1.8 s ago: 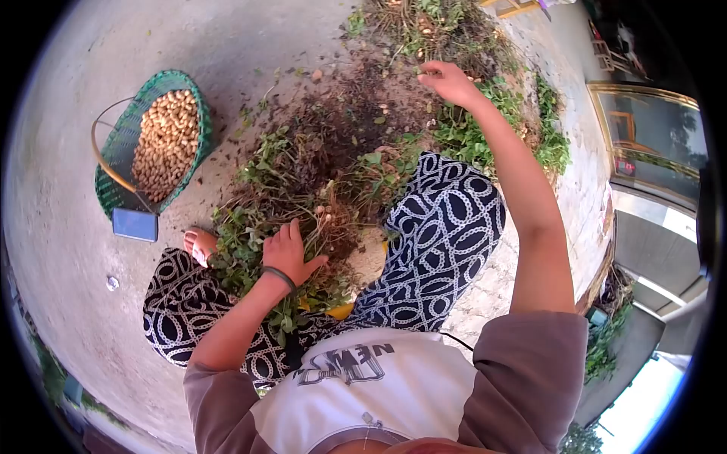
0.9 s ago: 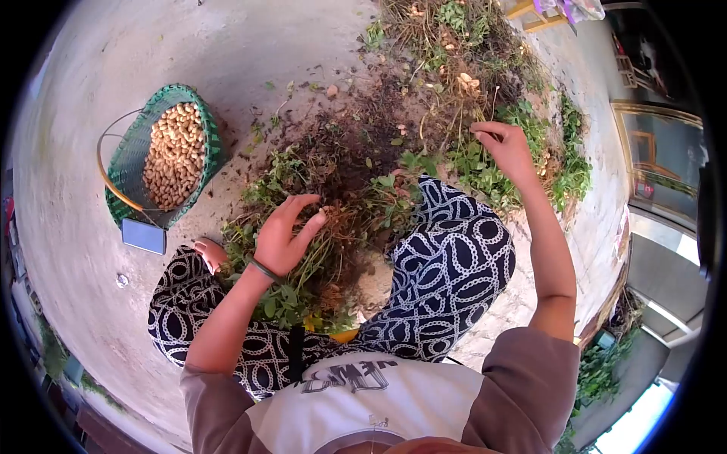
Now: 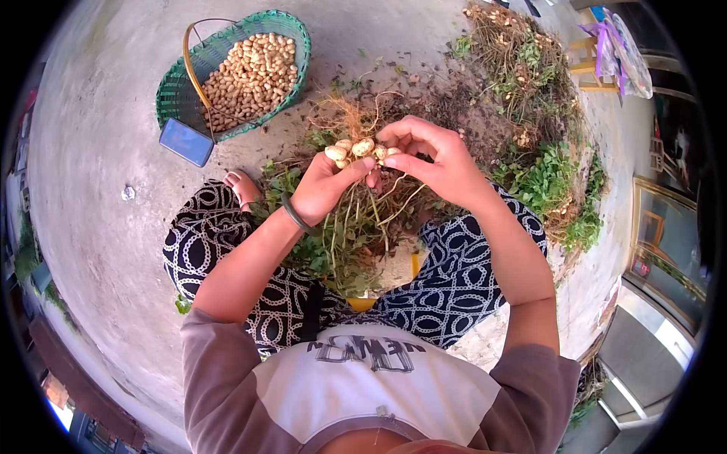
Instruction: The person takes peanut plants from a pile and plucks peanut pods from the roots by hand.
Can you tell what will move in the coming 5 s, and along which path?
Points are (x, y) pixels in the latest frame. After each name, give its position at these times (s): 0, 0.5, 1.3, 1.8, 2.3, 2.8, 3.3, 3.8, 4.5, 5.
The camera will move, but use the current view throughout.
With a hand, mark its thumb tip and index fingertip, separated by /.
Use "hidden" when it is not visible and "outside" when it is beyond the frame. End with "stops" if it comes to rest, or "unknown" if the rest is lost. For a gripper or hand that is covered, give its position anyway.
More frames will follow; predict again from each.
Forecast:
peanut plant with sparse leaves: (358, 187) (357, 191) (353, 191) (346, 192) (342, 207) (338, 213) (340, 214) (344, 217) (356, 206) (357, 202)
handful of peanut pods: hidden (404, 152) (399, 155) (403, 156) (368, 171) (383, 166) (397, 167) (388, 166) hidden hidden
left hand: (369, 161)/(381, 155) (375, 168)/(379, 154) (359, 178)/(368, 130) (359, 164)/(343, 124) (356, 189)/(346, 132) (373, 188)/(351, 194) (363, 182)/(340, 193) (373, 193)/(349, 198) (387, 252)/(393, 227) (389, 231)/(398, 208)
right hand: (391, 159)/(386, 142) (389, 143)/(387, 148) (371, 165)/(371, 157) (397, 133)/(377, 133) (355, 186)/(356, 160) (365, 167)/(360, 160) (372, 167)/(368, 169) (385, 150)/(373, 154) (477, 122)/(481, 109) (539, 186)/(542, 185)

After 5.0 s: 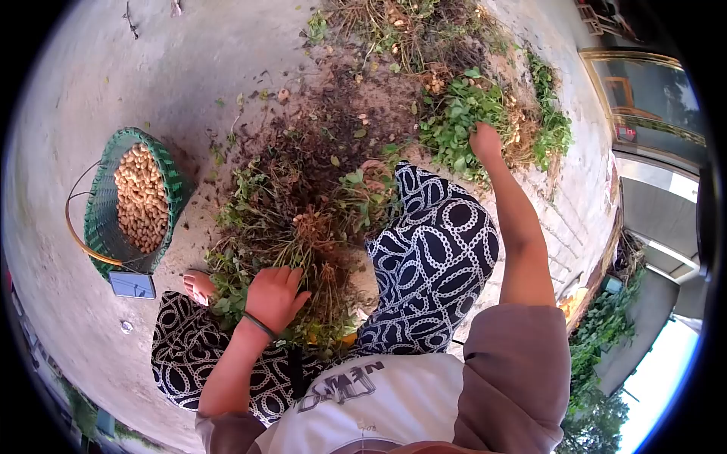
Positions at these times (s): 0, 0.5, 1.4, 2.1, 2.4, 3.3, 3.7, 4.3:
leafy peanut plant: (475, 113) (410, 63) (332, 134) (224, 255) (236, 281) (219, 297) (228, 290) (230, 281)
left hand: (305, 295)/(301, 271) (298, 307)/(289, 285) (276, 304)/(265, 286) (207, 245)/(217, 229) (215, 267)/(217, 233) (220, 290)/(218, 257) (232, 271)/(227, 255) (231, 259)/(226, 244)
right hand: (472, 131)/(475, 127) (507, 81)/(498, 74) (307, 138)/(311, 128) (244, 307)/(221, 291) (236, 197)/(217, 176) (220, 303)/(200, 280) (218, 265)/(219, 264) (212, 261)/(223, 269)

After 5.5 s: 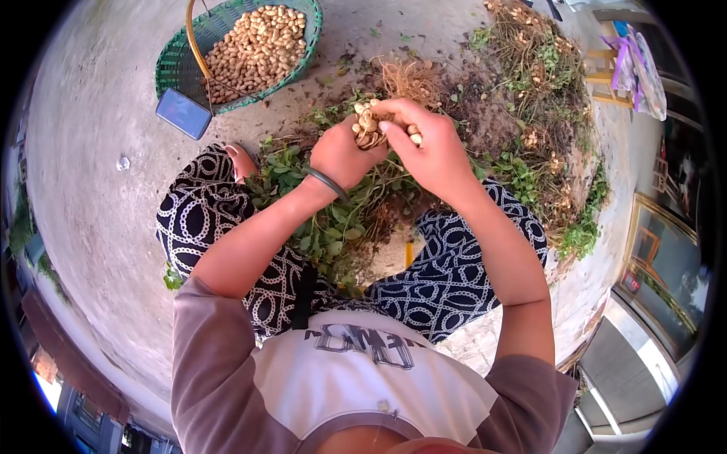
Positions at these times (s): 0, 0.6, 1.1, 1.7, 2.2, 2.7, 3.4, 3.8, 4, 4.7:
handful of peanut pods: (413, 135) (423, 133) (409, 138) (437, 129) (416, 142) (418, 146) (437, 143) (452, 145) (458, 146) (460, 106)
left hand: (388, 148)/(373, 127) (385, 149)/(354, 124) (382, 145)/(355, 123) (386, 144)/(365, 119) (386, 150)/(385, 114) (389, 150)/(386, 114) (358, 129)/(383, 141) (363, 140)/(383, 153) (356, 146)/(380, 147) (365, 149)/(376, 158)
right hand: (387, 128)/(383, 109) (389, 129)/(385, 120) (379, 135)/(382, 113) (405, 119)/(405, 111) (386, 139)/(399, 116) (392, 146)/(400, 141) (406, 140)/(400, 116) (426, 143)/(414, 144) (449, 118)/(430, 131) (434, 99)/(440, 100)

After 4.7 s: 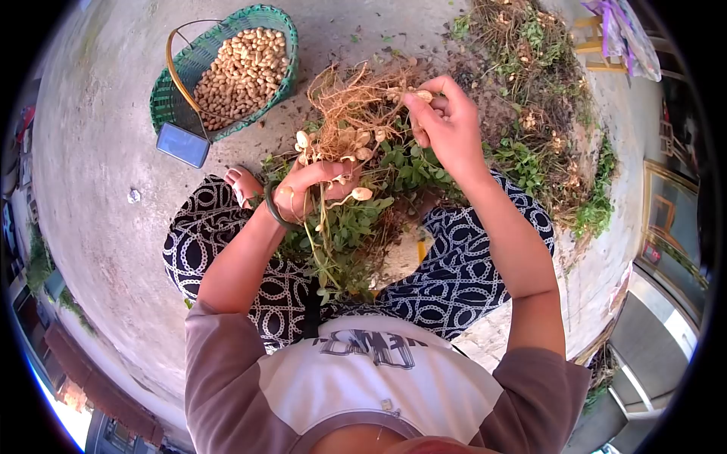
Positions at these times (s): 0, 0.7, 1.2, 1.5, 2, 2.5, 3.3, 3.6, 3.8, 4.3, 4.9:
leafy peanut plant: (332, 179) (331, 180) (325, 180) (323, 184) (298, 210) (322, 209) (340, 212) (343, 210) (345, 202) (341, 197) (319, 210)
handful of peanut pods: (432, 104) (396, 120) (382, 149) (376, 140) (263, 52) hidden hidden hidden hidden hidden hidden
few peanut pods: hidden hidden hidden hidden hidden hidden (375, 184) (421, 129) (431, 112) (442, 115) hidden
left hand: (340, 165)/(354, 171) (335, 166)/(347, 163) (335, 165)/(349, 150) (340, 163)/(345, 157) (312, 199)/(322, 182) (358, 218)/(350, 190) (376, 218)/(363, 178) (379, 222)/(359, 182) (372, 211)/(365, 171) (359, 201)/(364, 169) (359, 277)/(375, 237)
right hand: (403, 103)/(412, 102) (371, 125)/(374, 118) (353, 149)/(351, 152) (349, 145)/(345, 135) (257, 32)/(265, 36) (351, 182)/(344, 170) (373, 192)/(377, 174) (398, 125)/(412, 124) (425, 100)/(418, 100) (424, 89)/(418, 93) (279, 27)/(289, 2)

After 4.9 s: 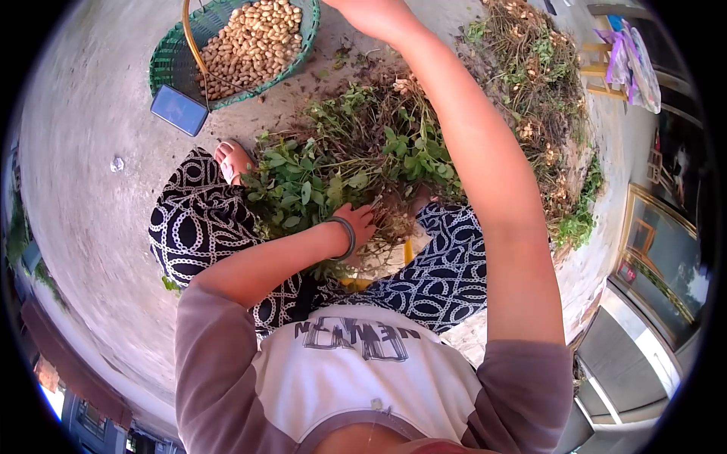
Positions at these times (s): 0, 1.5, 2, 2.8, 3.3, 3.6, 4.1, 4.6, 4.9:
leafy peanut plant with long roots: (420, 127) (368, 156) (364, 147) (355, 147) (366, 151) (368, 153) (360, 153) (360, 153) (341, 144)
handful of peanut pods: hidden hidden hidden (471, 107) (409, 146) (415, 144) (425, 140) (423, 120) (454, 130)
left hand: (354, 266)/(372, 226) (382, 119)/(380, 116) (373, 117)/(384, 113) (377, 127)/(383, 110) (385, 129)/(393, 117) (383, 129)/(390, 135) (374, 132)/(385, 123) (375, 129)/(383, 122) (361, 117)/(364, 117)
right hand: outside (404, 168)/(400, 149) (415, 124)/(420, 113) (472, 90)/(472, 100) (400, 116)/(389, 132) (405, 110)/(398, 111) (415, 107)/(398, 104) (396, 111)/(405, 115) (464, 120)/(450, 122)

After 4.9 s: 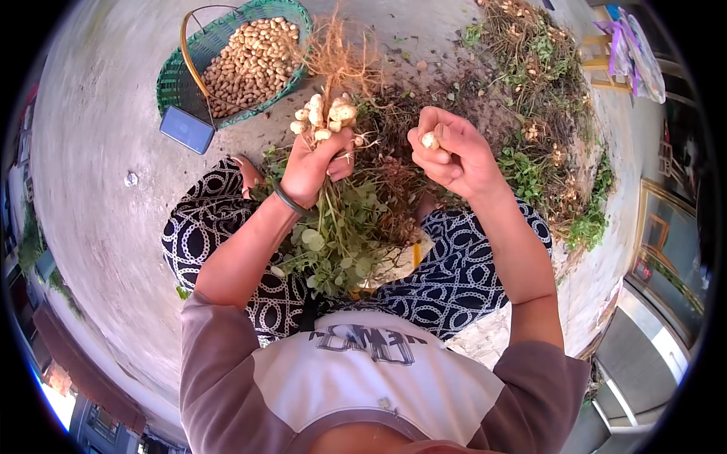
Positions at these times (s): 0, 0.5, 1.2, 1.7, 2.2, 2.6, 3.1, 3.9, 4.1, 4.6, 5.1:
leafy peanut plant with long roots: (326, 161) (341, 174) (348, 174) (342, 170) (350, 172) (339, 169) (340, 169) (342, 169) (344, 173) (335, 170) (344, 172)
handful of peanut pods: (432, 141) (408, 137) (404, 139) (418, 149) (403, 172) (428, 195) (418, 155) (407, 156) (412, 164) (414, 152) (405, 153)
left hand: (347, 133)/(351, 133) (363, 155)/(366, 151) (367, 164)/(374, 163) (354, 147)/(368, 171) (366, 140)/(374, 164) (344, 125)/(369, 159) (329, 129)/(355, 171) (336, 130)/(340, 176) (340, 139)/(342, 185) (328, 136)/(341, 181) (327, 119)/(350, 188)
right hand: (441, 130)/(427, 133) (372, 140)/(366, 125) (378, 142)/(380, 137) (389, 143)/(379, 139) (383, 178)/(387, 165) (410, 197)/(397, 207) (386, 145)/(383, 144) (375, 137)/(370, 143) (382, 140)/(376, 156) (387, 145)/(376, 149) (370, 156)/(372, 138)

